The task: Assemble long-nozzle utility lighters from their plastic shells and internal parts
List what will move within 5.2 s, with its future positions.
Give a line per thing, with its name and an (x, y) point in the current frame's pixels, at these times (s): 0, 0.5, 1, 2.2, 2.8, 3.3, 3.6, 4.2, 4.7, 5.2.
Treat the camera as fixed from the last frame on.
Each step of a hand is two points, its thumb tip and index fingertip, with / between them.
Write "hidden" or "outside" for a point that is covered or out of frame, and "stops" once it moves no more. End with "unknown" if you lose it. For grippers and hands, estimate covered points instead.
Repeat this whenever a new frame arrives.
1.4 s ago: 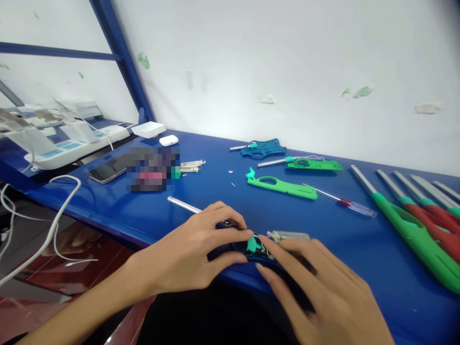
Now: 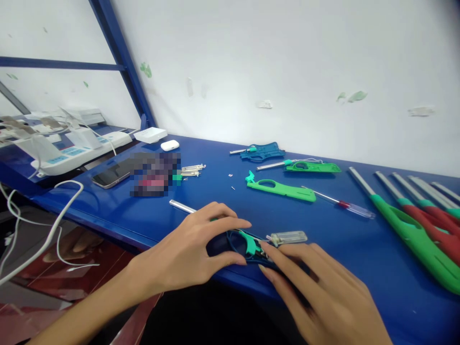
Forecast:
clear fuel tank: (288, 238) (288, 238) (288, 238) (288, 238) (288, 239) (288, 248) (287, 246) (286, 248) stops
left hand: (245, 257)/(251, 227) (244, 258)/(251, 230) (244, 257)/(250, 229) (245, 256)/(251, 235) (243, 254)/(261, 239) stops
right hand: (274, 268)/(261, 246) (275, 272)/(260, 248) (276, 267)/(261, 246) (274, 267)/(264, 247) (293, 242)/(280, 228) (300, 248)/(286, 246) (297, 248)/(283, 245) (300, 255)/(283, 250) (304, 259)/(288, 261) (301, 258)/(288, 252)

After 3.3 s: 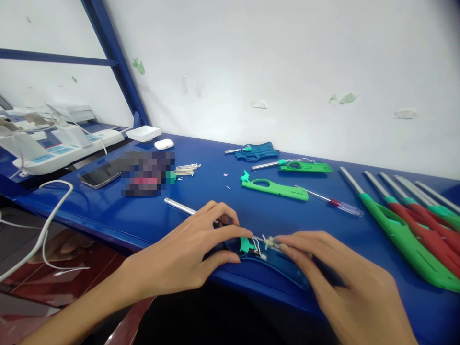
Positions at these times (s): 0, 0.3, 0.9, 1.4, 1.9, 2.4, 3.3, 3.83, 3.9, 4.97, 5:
clear fuel tank: (281, 246) (280, 245) (279, 246) (279, 246) (279, 249) (279, 249) (273, 248) (271, 249) (271, 248) (282, 256) (282, 256)
left hand: (237, 254)/(253, 238) (237, 254)/(253, 240) (238, 255)/(255, 239) (238, 254)/(254, 239) (238, 255)/(255, 240) (237, 253)/(253, 239) (237, 252)/(254, 240) (237, 253)/(254, 240) (237, 254)/(254, 240) (232, 258)/(266, 253) (232, 258)/(265, 253)
right hand: (293, 246)/(279, 245) (290, 247)/(277, 243) (293, 253)/(276, 249) (297, 257)/(281, 259) (294, 256)/(281, 251) (292, 258)/(278, 256) (285, 252)/(265, 247) (284, 253)/(264, 243) (286, 253)/(265, 243) (281, 259)/(273, 256) (281, 259)/(273, 255)

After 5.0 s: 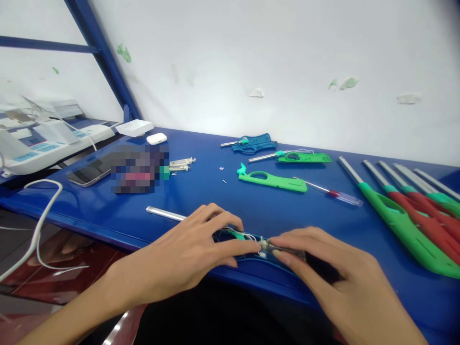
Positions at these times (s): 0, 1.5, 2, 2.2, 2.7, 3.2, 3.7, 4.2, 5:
blue lighter shell half: (257, 143) (257, 143) (257, 143) (257, 143) (257, 143) (257, 143) (249, 144) (263, 138) (285, 187)
left hand: (229, 253)/(263, 248) (200, 230)/(211, 223) (204, 228)/(215, 227) (202, 226)/(213, 228) (200, 235)/(215, 217) (221, 249)/(234, 232) (221, 247)/(235, 229) (223, 250)/(236, 230) (222, 249)/(235, 222)
right hand: (279, 253)/(271, 249) (281, 265)/(281, 235) (280, 263)/(278, 242) (279, 261)/(277, 241) (286, 240)/(277, 220) (273, 190)/(264, 179) (253, 149)/(251, 141) (273, 149)/(263, 144) (332, 196)/(301, 188)

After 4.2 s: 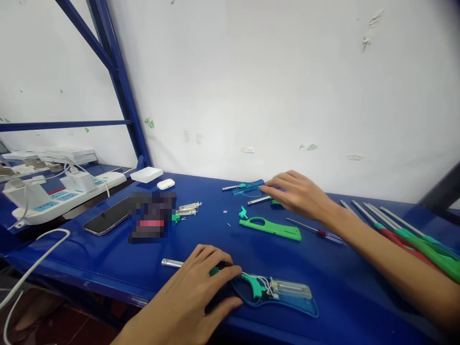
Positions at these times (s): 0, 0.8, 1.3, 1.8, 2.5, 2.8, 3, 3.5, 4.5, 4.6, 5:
blue lighter shell half: (260, 190) (282, 237) (269, 215) (247, 208) stops
blue lighter shell half: (253, 184) (253, 184) (253, 184) (253, 184) (251, 188) (270, 163) (301, 175) (295, 235) (270, 282) (271, 282) (274, 284)
left hand: (237, 297)/(247, 274) (235, 297)/(245, 266) (235, 295)/(246, 271) (233, 295)/(245, 271) (236, 295)/(246, 273) (234, 296)/(245, 273) (235, 295)/(244, 272) (237, 295)/(244, 265) (237, 295)/(247, 284) (237, 296)/(249, 284) (237, 299)/(246, 259)
right hand: (268, 196)/(260, 192) (315, 240)/(293, 234) (299, 219)/(278, 214) (250, 205)/(248, 195) (252, 193)/(250, 185) (270, 172)/(272, 165) (311, 176)/(307, 169) (323, 263)/(300, 227) (291, 299)/(275, 263) stops

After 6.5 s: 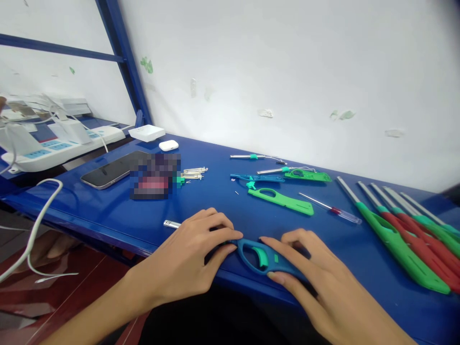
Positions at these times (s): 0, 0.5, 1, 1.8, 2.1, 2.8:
blue lighter body with metal nozzle: (250, 256) (251, 257) (255, 249) (259, 256) stops
left hand: (232, 242)/(245, 242) (242, 252)/(246, 243) (244, 248)/(259, 234) (250, 249)/(260, 248) stops
right hand: (273, 270)/(259, 241) (279, 266)/(262, 240) (279, 263)/(273, 238) (282, 271)/(275, 256) (282, 269)/(274, 256) (272, 274)/(270, 255)

